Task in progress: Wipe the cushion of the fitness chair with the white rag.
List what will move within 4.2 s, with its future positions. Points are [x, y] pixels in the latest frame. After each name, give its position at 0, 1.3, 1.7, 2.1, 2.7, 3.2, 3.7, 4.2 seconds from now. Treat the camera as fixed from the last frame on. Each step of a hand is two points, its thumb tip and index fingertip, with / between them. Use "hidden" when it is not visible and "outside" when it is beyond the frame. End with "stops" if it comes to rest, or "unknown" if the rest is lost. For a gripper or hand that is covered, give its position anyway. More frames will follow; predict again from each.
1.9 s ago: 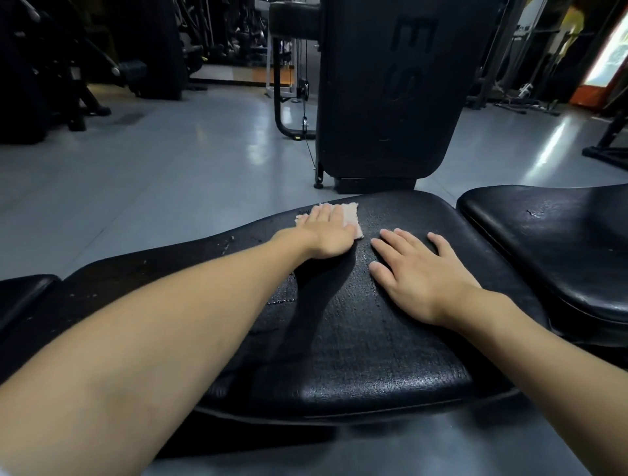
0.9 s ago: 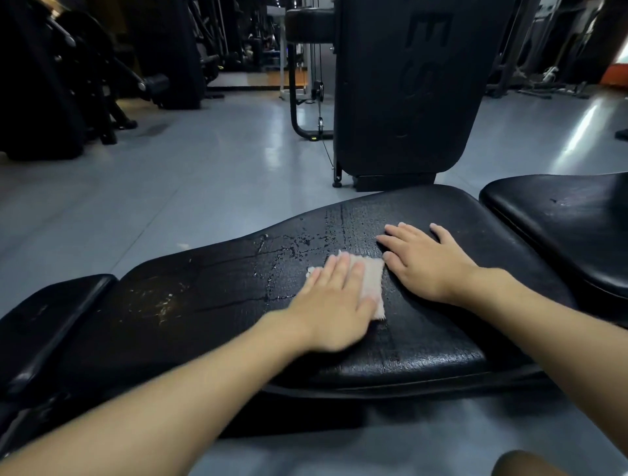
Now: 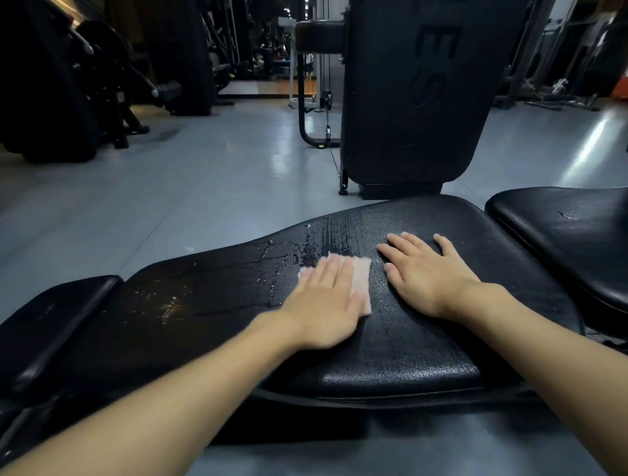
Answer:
white rag: [348, 279] [322, 251] [309, 353] [301, 302] [297, 235] [268, 352] [268, 275] [269, 247]
left hand: [357, 288]/[346, 257] [330, 257]/[321, 235] [316, 371]/[309, 318] [306, 311]/[300, 277] [305, 239]/[295, 224] [273, 370]/[271, 318] [273, 279]/[268, 257] [274, 252]/[269, 235]
right hand: [387, 259]/[378, 240] [356, 262]/[350, 240] [343, 263]/[338, 244] [321, 272]/[315, 253] [318, 275]/[315, 251] [309, 275]/[309, 257] [288, 276]/[289, 257] [285, 278]/[287, 256]

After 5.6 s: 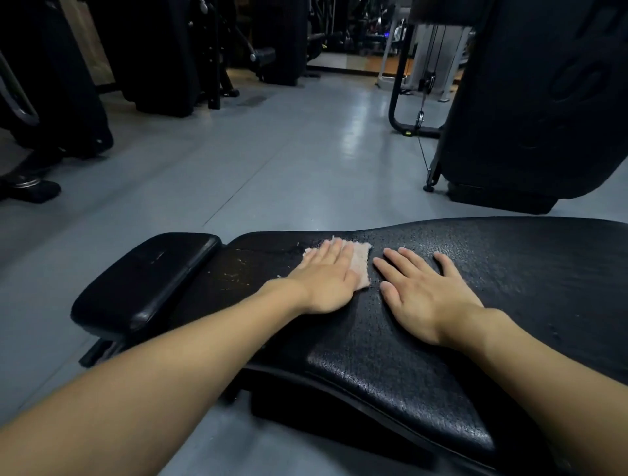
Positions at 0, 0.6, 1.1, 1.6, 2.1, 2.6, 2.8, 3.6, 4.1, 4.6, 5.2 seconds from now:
white rag: [349, 260] [318, 306] [327, 237] [293, 315] [296, 270] [291, 260] [268, 304] [280, 239] [238, 306] [255, 254] [235, 274]
left hand: [353, 268]/[348, 241] [322, 319]/[321, 281] [331, 238]/[325, 222] [297, 329]/[297, 288] [296, 276]/[295, 250] [295, 265]/[295, 242] [271, 317]/[275, 280] [284, 243]/[282, 225] [241, 319]/[247, 283] [261, 260]/[260, 240] [241, 280]/[239, 257]
right hand: [383, 278]/[375, 252] [348, 279]/[343, 255] [349, 277]/[345, 252] [348, 276]/[344, 253] [325, 279]/[321, 254] [318, 280]/[319, 254] [319, 279]/[319, 257] [294, 284]/[296, 256] [291, 283]/[293, 260] [275, 286]/[279, 260] [274, 286]/[278, 260]

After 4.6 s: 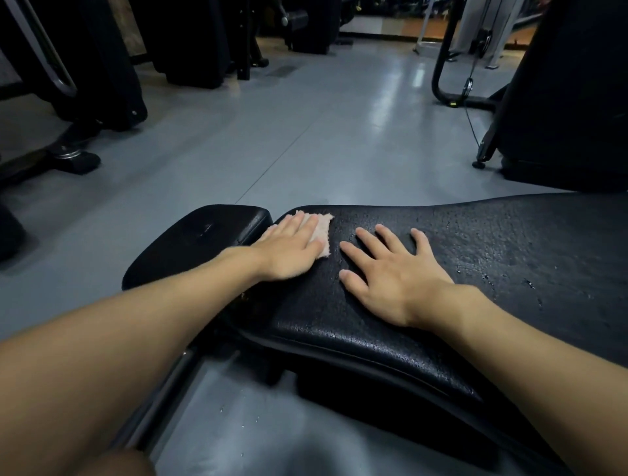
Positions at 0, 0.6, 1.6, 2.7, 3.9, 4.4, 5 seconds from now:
white rag: [310, 230] [291, 251] [307, 221] [563, 209] outside [403, 225] [300, 228]
left hand: [318, 237]/[314, 215] [300, 259]/[294, 233] [294, 251]/[275, 220] [556, 298]/[509, 263] [532, 286]/[503, 232] [337, 265]/[319, 236] [278, 300]/[241, 237]
right hand: [342, 266]/[341, 238] [341, 267]/[340, 237] [320, 220]/[329, 216] [543, 209]/[538, 192] outside [377, 232]/[393, 208] [273, 238]/[290, 216]

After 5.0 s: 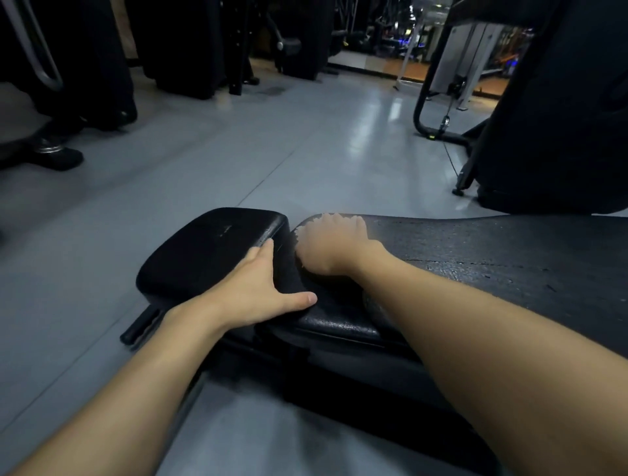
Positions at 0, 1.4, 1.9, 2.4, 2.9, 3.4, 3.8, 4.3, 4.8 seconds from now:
white rag: [324, 234] outside outside outside [375, 284] [310, 292] [435, 317] outside outside
left hand: [317, 298]/[270, 238] outside/[619, 290] outside/[616, 287] [461, 297]/[470, 280] [294, 279]/[327, 279] [291, 249]/[303, 256] [432, 263]/[445, 271] outside [612, 324]/outside
right hand: [300, 241]/[312, 221] outside outside outside [356, 292]/[366, 259] [274, 312]/[285, 269] [408, 344]/[415, 305] outside outside

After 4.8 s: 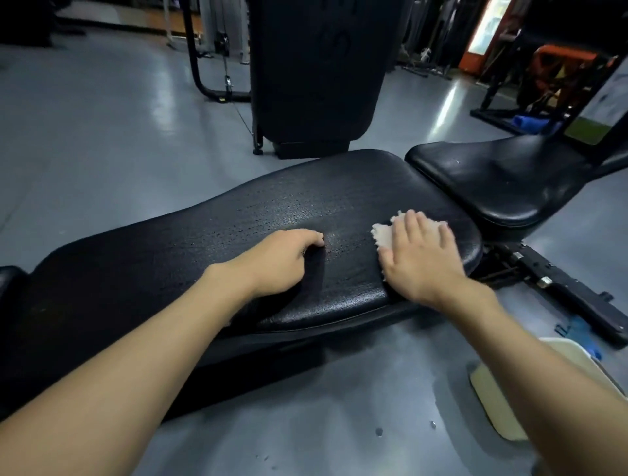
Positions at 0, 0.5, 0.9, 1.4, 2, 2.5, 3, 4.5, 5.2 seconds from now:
white rag: [400, 238] [179, 295] [201, 314] [79, 359] [57, 372] [101, 359] [162, 333] [269, 316] [308, 312]
left hand: [289, 251]/[323, 241] [123, 311]/[150, 276] [206, 325]/[205, 276] [87, 383]/[83, 319] [71, 391]/[62, 330] [107, 383]/[110, 320] [161, 363]/[169, 298] [218, 282]/[228, 268] [243, 271]/[267, 256]
right hand: [385, 245]/[400, 216] [160, 314]/[168, 278] [234, 273]/[224, 253] [190, 292]/[180, 266] [186, 290]/[183, 259] [231, 269]/[230, 241] [275, 253]/[273, 228] [259, 314]/[266, 288] [305, 312]/[313, 275]

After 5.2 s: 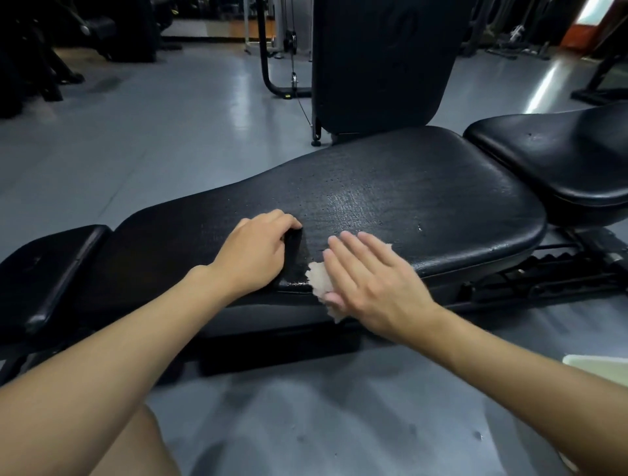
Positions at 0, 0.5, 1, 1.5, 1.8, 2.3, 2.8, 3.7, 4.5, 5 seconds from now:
white rag: [332, 281] [403, 251] [501, 233] [517, 209] [514, 192] [481, 166] [464, 150] [439, 132] [409, 125] [378, 133]
left hand: [273, 236]/[298, 225] [338, 226]/[349, 216] [355, 216]/[369, 205] [425, 208]/[415, 157] [411, 211]/[411, 147] [416, 202]/[411, 153] [389, 183]/[393, 130] [390, 168]/[368, 130] [306, 181]/[282, 156] [281, 191]/[257, 167]
right hand: [328, 280]/[340, 245] [401, 250]/[434, 230] [482, 238]/[544, 242] [488, 218]/[541, 220] [488, 188]/[534, 208] [460, 170]/[500, 175] [440, 148]/[483, 161] [391, 121]/[396, 142] [364, 129]/[377, 148] [335, 139]/[349, 157]

